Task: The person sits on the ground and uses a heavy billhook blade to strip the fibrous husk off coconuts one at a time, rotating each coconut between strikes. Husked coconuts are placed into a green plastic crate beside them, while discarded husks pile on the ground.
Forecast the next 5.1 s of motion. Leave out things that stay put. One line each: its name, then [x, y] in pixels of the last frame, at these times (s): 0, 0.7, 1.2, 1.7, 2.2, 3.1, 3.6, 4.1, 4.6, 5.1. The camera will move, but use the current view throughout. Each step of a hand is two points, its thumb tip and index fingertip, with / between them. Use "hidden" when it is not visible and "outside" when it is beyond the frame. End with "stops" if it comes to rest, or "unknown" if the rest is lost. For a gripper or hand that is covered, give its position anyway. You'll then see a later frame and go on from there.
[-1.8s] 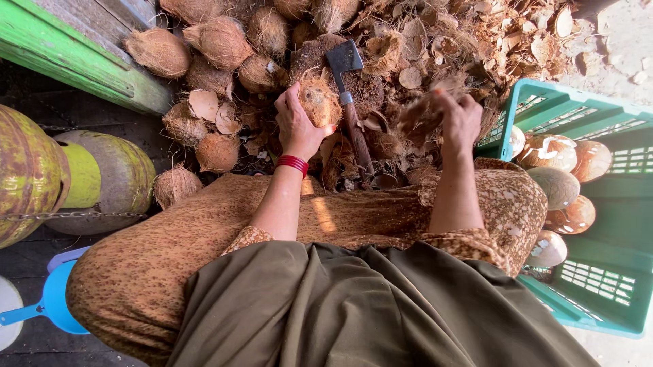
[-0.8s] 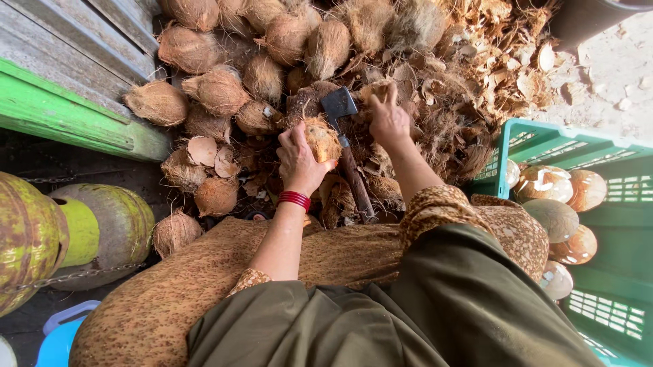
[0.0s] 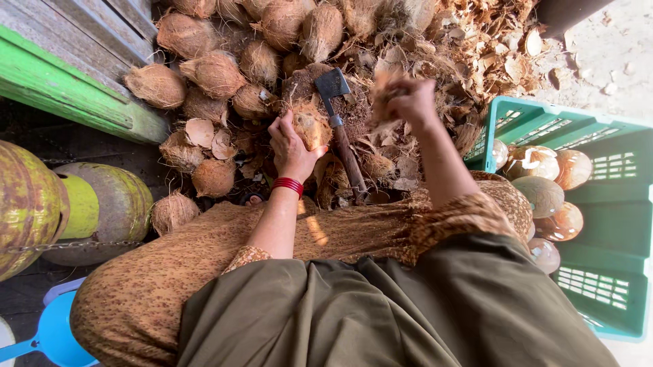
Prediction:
partly husked coconut: [308, 125] [314, 125] [316, 125] [318, 124] [321, 118] [319, 119] [316, 126] [311, 124] [312, 127] [316, 130]
billhook with wooden handle: [337, 124] [337, 124] [337, 124] [337, 124] [337, 124] [337, 124] [352, 124] [358, 164] [362, 158] [363, 163]
clump of light brown husk: [389, 92] [569, 21] hidden hidden hidden hidden hidden hidden hidden hidden
handful of stringy husk fibre: hidden hidden [426, 124] [452, 143] outside hidden hidden hidden hidden hidden
left hand: [325, 150]/[289, 112] [331, 149]/[296, 112] [331, 148]/[299, 110] [334, 146]/[301, 108] [336, 143]/[307, 104] [333, 142]/[305, 103] [331, 149]/[300, 109] [329, 142]/[283, 108] [322, 153]/[293, 112] [330, 154]/[296, 110]
right hand: [389, 104]/[384, 93] [571, 24]/[566, 9] [432, 109]/[443, 102] [480, 114]/[473, 106] [533, 7]/outside [528, 2]/outside [364, 137]/[366, 113] [347, 183]/[352, 173] [350, 178]/[348, 165] [343, 179]/[345, 171]

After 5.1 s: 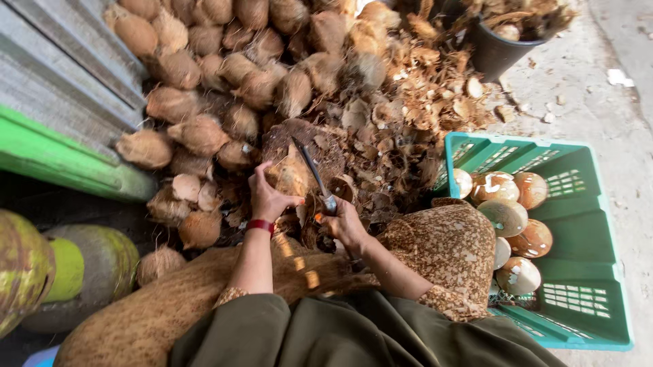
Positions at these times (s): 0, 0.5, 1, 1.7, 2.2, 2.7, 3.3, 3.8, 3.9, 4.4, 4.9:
left hand: [303, 197]/[269, 161] [304, 200]/[268, 160] [307, 201]/[279, 151] [303, 202]/[284, 154] [303, 200]/[284, 156] [298, 203]/[280, 158] [299, 199]/[284, 159] [309, 199]/[282, 154] [308, 198]/[281, 154] [303, 199]/[275, 159] [305, 201]/[284, 158]
right hand: [316, 219]/[318, 212] [323, 216]/[315, 211] [321, 221]/[325, 216] [322, 216]/[325, 213] [323, 223]/[328, 220] [319, 223]/[317, 215] [325, 219]/[326, 215] [323, 223]/[327, 216] [325, 216]/[325, 205] [326, 222]/[329, 220] [321, 219]/[326, 215]

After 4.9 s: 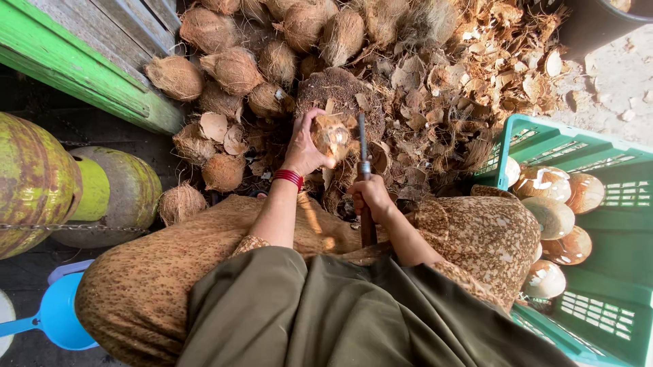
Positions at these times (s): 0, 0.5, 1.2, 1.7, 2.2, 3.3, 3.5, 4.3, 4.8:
billhook with wooden handle: [364, 167] [357, 166] [385, 147] [386, 155] [381, 152] [361, 165] [376, 150] [364, 167] [379, 148]
left hand: [335, 162]/[321, 111] [329, 150]/[325, 112] [334, 161]/[322, 114] [334, 161]/[320, 114] [337, 161]/[323, 113] [346, 155]/[328, 115] [341, 159]/[327, 118] [334, 157]/[323, 119] [337, 162]/[325, 113]
right hand: [350, 183]/[356, 180] [349, 185]/[349, 171] [364, 171]/[372, 175] [361, 175]/[366, 173] [368, 172]/[373, 168] [351, 185]/[355, 182] [361, 175]/[368, 174] [352, 187]/[356, 184] [363, 162]/[368, 162]

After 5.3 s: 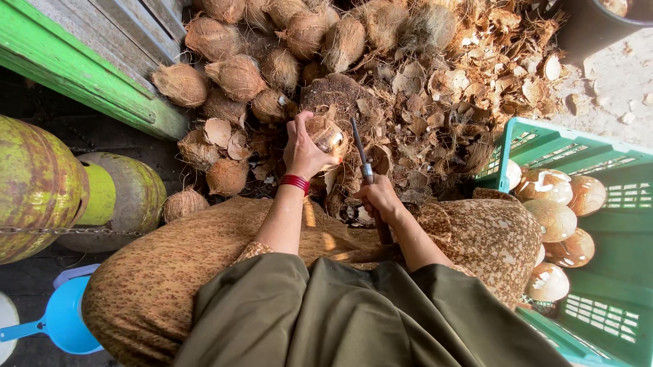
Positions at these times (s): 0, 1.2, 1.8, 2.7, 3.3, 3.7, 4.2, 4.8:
partly husked coconut: [324, 139] [332, 140] [317, 150] [326, 143] [319, 147] [326, 143] stops
left hand: [339, 162]/[314, 118] [333, 172]/[328, 119] [332, 170]/[310, 127] [317, 150]/[324, 118] [335, 170]/[313, 122] [342, 163]/[318, 121] stops

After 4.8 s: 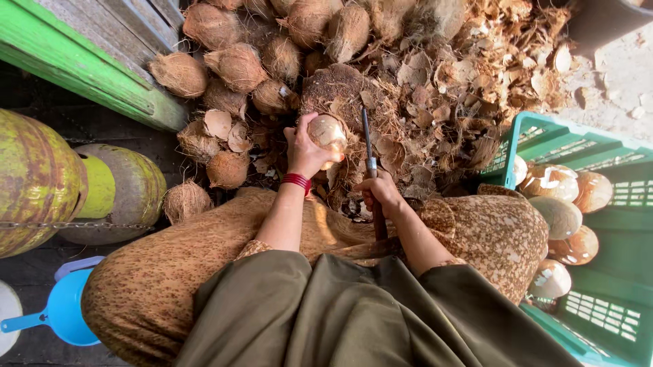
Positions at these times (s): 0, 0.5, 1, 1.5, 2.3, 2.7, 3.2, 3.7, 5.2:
billhook with wooden handle: [371, 164] [370, 159] [367, 157] [372, 152] [363, 162] [364, 151] [385, 147] [380, 149] [362, 159]
right hand: [354, 185]/[363, 180] [363, 170]/[360, 157] [353, 177]/[360, 171] [363, 175]/[372, 171] [356, 183]/[363, 181] [358, 178]/[364, 173] [376, 173]/[378, 168] [369, 176]/[374, 172] [353, 183]/[359, 180]

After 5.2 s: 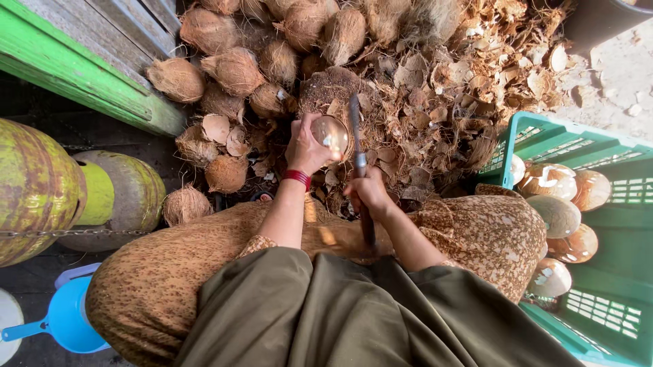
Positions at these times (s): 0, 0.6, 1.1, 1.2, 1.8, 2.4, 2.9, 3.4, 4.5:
billhook with wooden handle: [360, 161] [369, 167] [378, 144] [378, 154] [360, 167] [350, 168] [374, 145] [371, 155] [372, 160]
left hand: [340, 157]/[316, 117] [347, 159]/[322, 122] [343, 161]/[319, 120] [341, 162]/[320, 121] [341, 164]/[319, 126] [335, 154]/[298, 128] [334, 152]/[303, 116] [336, 157]/[318, 114] [334, 159]/[328, 115]
right hand: [351, 185]/[358, 183] [357, 179]/[363, 176] [364, 171]/[370, 167] [360, 171]/[366, 168] [356, 181]/[360, 178] [345, 190]/[349, 186] [363, 171]/[369, 166] [360, 180]/[363, 176] [360, 181]/[363, 176]

